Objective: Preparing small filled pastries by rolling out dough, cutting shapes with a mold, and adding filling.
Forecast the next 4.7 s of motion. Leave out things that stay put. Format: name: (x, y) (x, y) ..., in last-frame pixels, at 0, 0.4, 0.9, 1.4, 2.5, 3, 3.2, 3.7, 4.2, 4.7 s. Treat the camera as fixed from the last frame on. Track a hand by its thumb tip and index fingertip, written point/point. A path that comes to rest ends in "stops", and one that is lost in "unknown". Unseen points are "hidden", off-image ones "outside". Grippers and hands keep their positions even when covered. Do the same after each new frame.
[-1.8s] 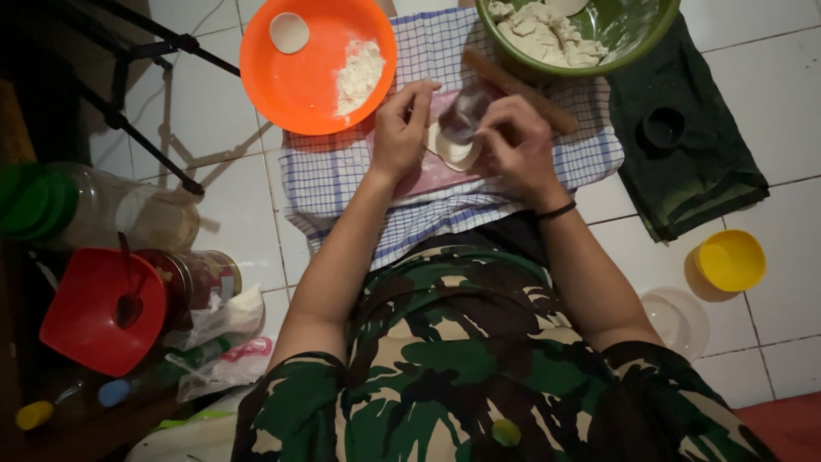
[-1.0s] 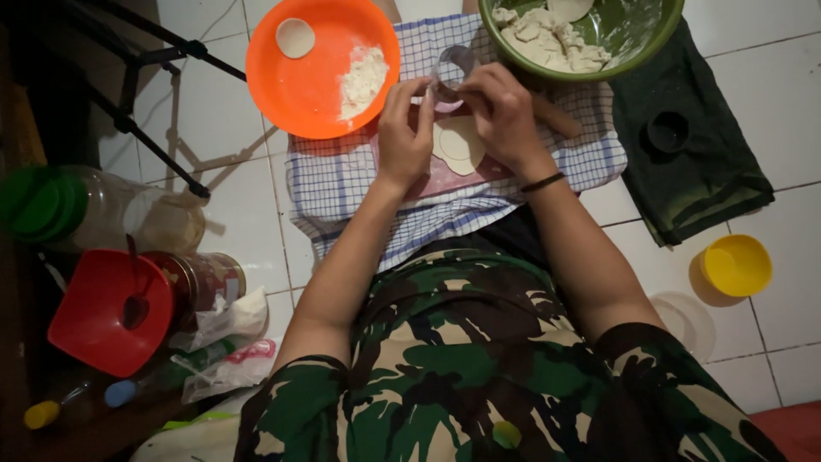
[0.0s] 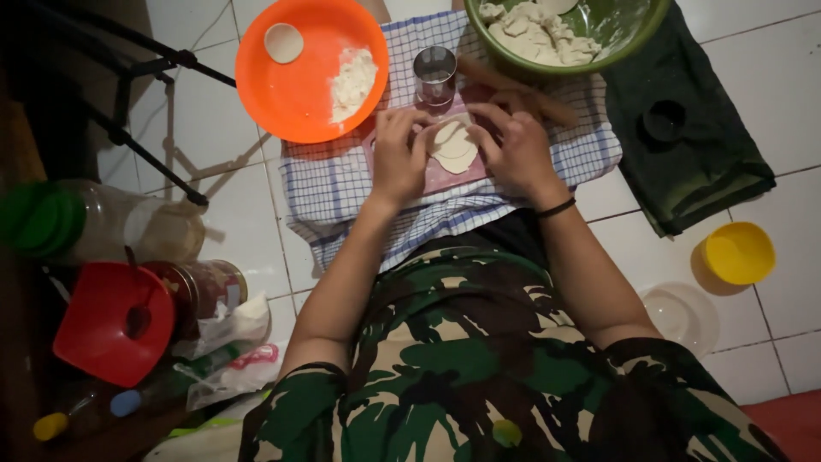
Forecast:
small scrap of dough: (454, 159) (455, 154) (459, 146) (495, 126) (493, 117) (485, 126) (475, 130) (469, 141) stops
left hand: (438, 126)/(435, 127) (444, 134)/(440, 129) (452, 146)/(448, 134) (451, 140)/(448, 124) (463, 156)/(455, 122) (465, 156)/(455, 118) (463, 158)/(455, 116) (462, 160)/(457, 115) (464, 162)/(459, 117) (451, 150)/(443, 112)
right hand: (465, 132)/(464, 107) (468, 134)/(471, 128) (455, 154)/(454, 135) (495, 121)/(494, 115) (490, 118)/(489, 103) (475, 131)/(469, 114) (470, 120)/(474, 120) (450, 139)/(456, 124) (454, 140)/(459, 129) (455, 135)/(459, 128)

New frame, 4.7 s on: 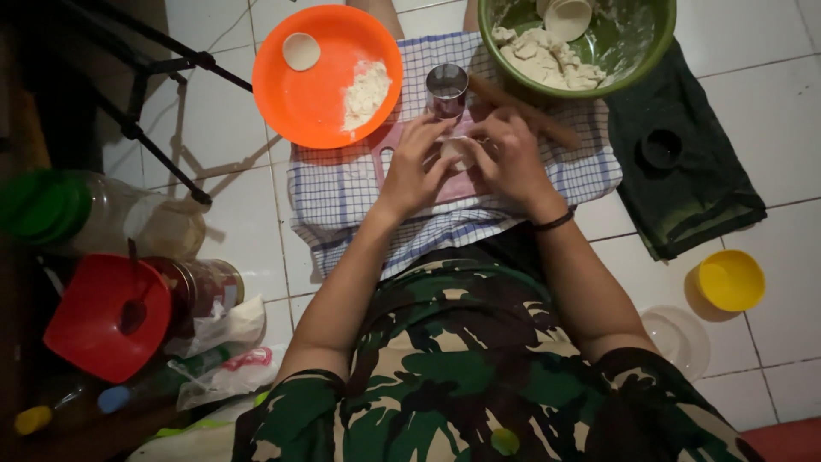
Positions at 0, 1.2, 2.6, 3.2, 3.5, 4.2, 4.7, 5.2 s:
flat dough round: (455, 151) (329, 54) (322, 46) (316, 35) stops
left hand: (461, 157)/(455, 121) (317, 48)/(314, 49) (314, 31)/(296, 12) (335, 8)/outside (445, 172)/(437, 149) (436, 170)/(437, 161) (429, 161)/(434, 151) (430, 153)/(432, 147)
right hand: (465, 143)/(469, 137) (340, 54)/(344, 49) (356, 14)/(348, 0) (468, 141)/(462, 122) (465, 160)/(465, 131) (468, 158)/(466, 131) (467, 154)/(465, 132) (466, 150)/(464, 128)

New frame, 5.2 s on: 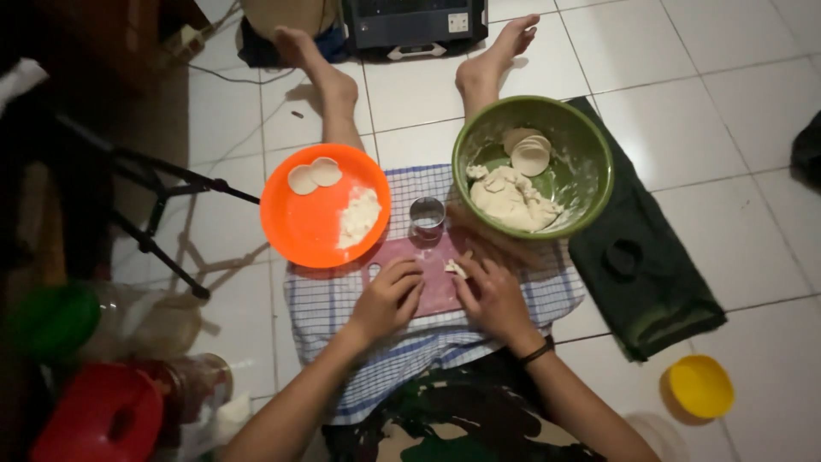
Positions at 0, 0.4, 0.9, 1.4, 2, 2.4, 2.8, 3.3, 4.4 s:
small scrap of dough: (455, 268) (453, 268) (451, 263) (448, 259) hidden hidden hidden hidden (437, 293)
left hand: (421, 286)/(423, 281) (422, 280)/(423, 277) (422, 268)/(421, 266) (429, 254)/(433, 245) (426, 253)/(429, 249) (427, 251)/(428, 242) (436, 320)/(440, 258) (427, 331)/(428, 243) (425, 261)/(418, 236)
right hand: (454, 282)/(452, 261) (452, 272)/(451, 260) (457, 276)/(442, 265) (454, 252)/(447, 237) (451, 274)/(442, 253) (465, 284)/(446, 257) (464, 291)/(439, 259) (461, 294)/(459, 273) (435, 288)/(435, 261)

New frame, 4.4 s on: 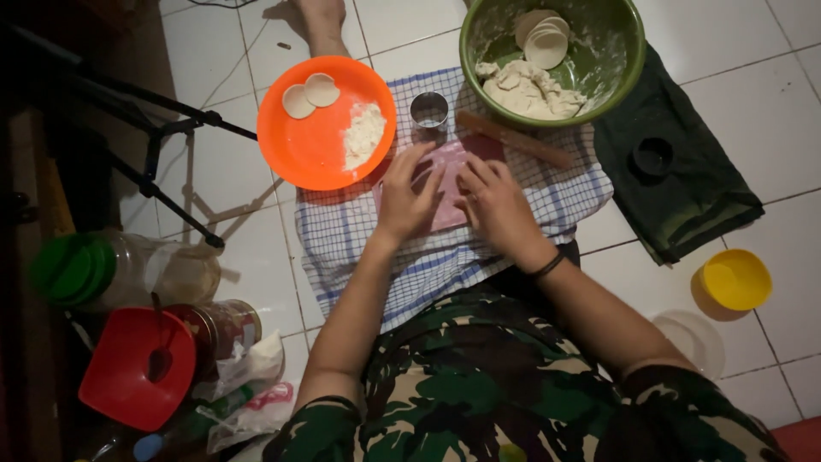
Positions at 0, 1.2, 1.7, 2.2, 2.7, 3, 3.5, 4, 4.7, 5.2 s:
small scrap of dough: (462, 199) hidden (471, 183) hidden hidden hidden (462, 172) (452, 180) (452, 174) (451, 181)
left hand: (446, 170)/(437, 145) (446, 172)/(442, 162) (444, 171)/(441, 162) (444, 173)/(441, 164) (442, 175)/(441, 165) (442, 176)/(441, 167) (460, 191)/(450, 164) (457, 183)/(455, 161) (448, 176)/(451, 167) (450, 183)/(450, 180)
right hand: (459, 200)/(457, 171) (480, 204)/(467, 205) (494, 179)/(468, 174) (472, 206)/(455, 197) (478, 201)/(459, 194) (481, 201)/(460, 194) (462, 174)/(458, 162) (456, 170)/(454, 162) (459, 178)/(455, 152) (456, 182)/(456, 172)

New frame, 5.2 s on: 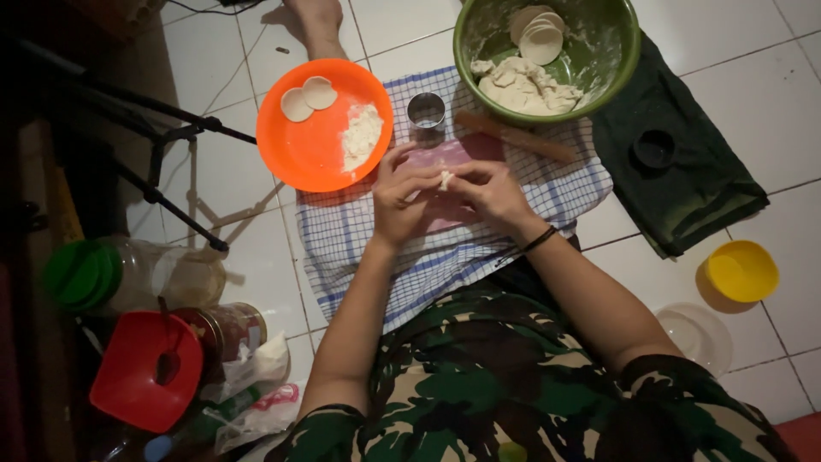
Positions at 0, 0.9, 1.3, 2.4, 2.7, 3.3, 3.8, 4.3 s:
small scrap of dough: (445, 180) (444, 187) (445, 169) (491, 36) hidden hidden hidden hidden
left hand: (444, 181)/(444, 179) (447, 189)/(443, 176) (443, 174)/(436, 164) (442, 187)/(443, 162) (448, 190)/(449, 178) (448, 191)/(452, 178) (502, 90)/(515, 67) (511, 83)/(501, 80)
right hand: (451, 180)/(451, 170) (445, 191)/(443, 182) (450, 173)/(446, 160) (487, 43)/(488, 33) (485, 71)/(475, 66) (522, 73)/(490, 48) (532, 91)/(539, 75) (536, 73)/(536, 72)

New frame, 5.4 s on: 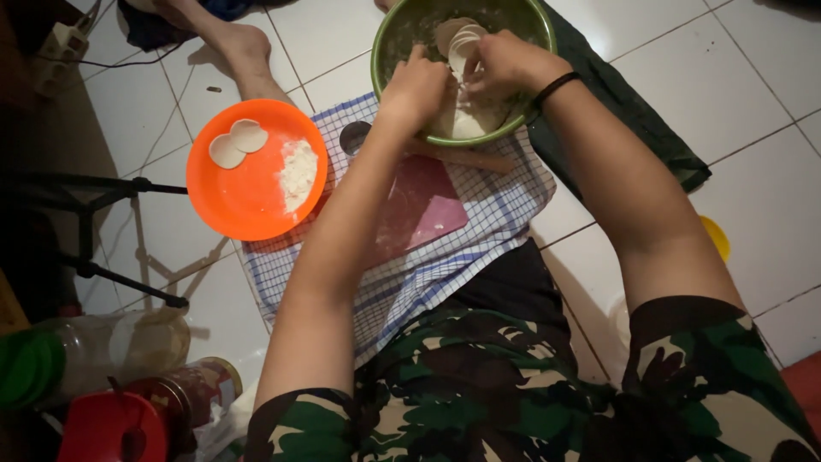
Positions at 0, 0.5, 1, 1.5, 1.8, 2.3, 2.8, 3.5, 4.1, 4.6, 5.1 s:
small scrap of dough: hidden hidden (436, 47) (434, 47) (427, 54) (426, 58) (417, 58) (427, 55) (421, 58) (423, 58) (430, 54)
left hand: (447, 86)/(441, 90) (447, 91)/(442, 86) (401, 54)/(416, 46) (403, 99)/(398, 73) (396, 81)/(399, 76) (403, 67)/(407, 57) (414, 64)/(407, 56) (422, 40)/(411, 32) (419, 71)/(409, 58) (419, 64)/(417, 63) (420, 68)/(418, 64)
right hand: (473, 97)/(472, 77) (496, 85)/(472, 75) (443, 56)/(433, 44) (440, 60)/(436, 47) (432, 65)/(428, 55) (432, 68)/(423, 54) (413, 58)/(416, 70) (421, 79)/(411, 65) (417, 49)/(419, 57) (423, 56)/(414, 50) (427, 67)/(420, 57)

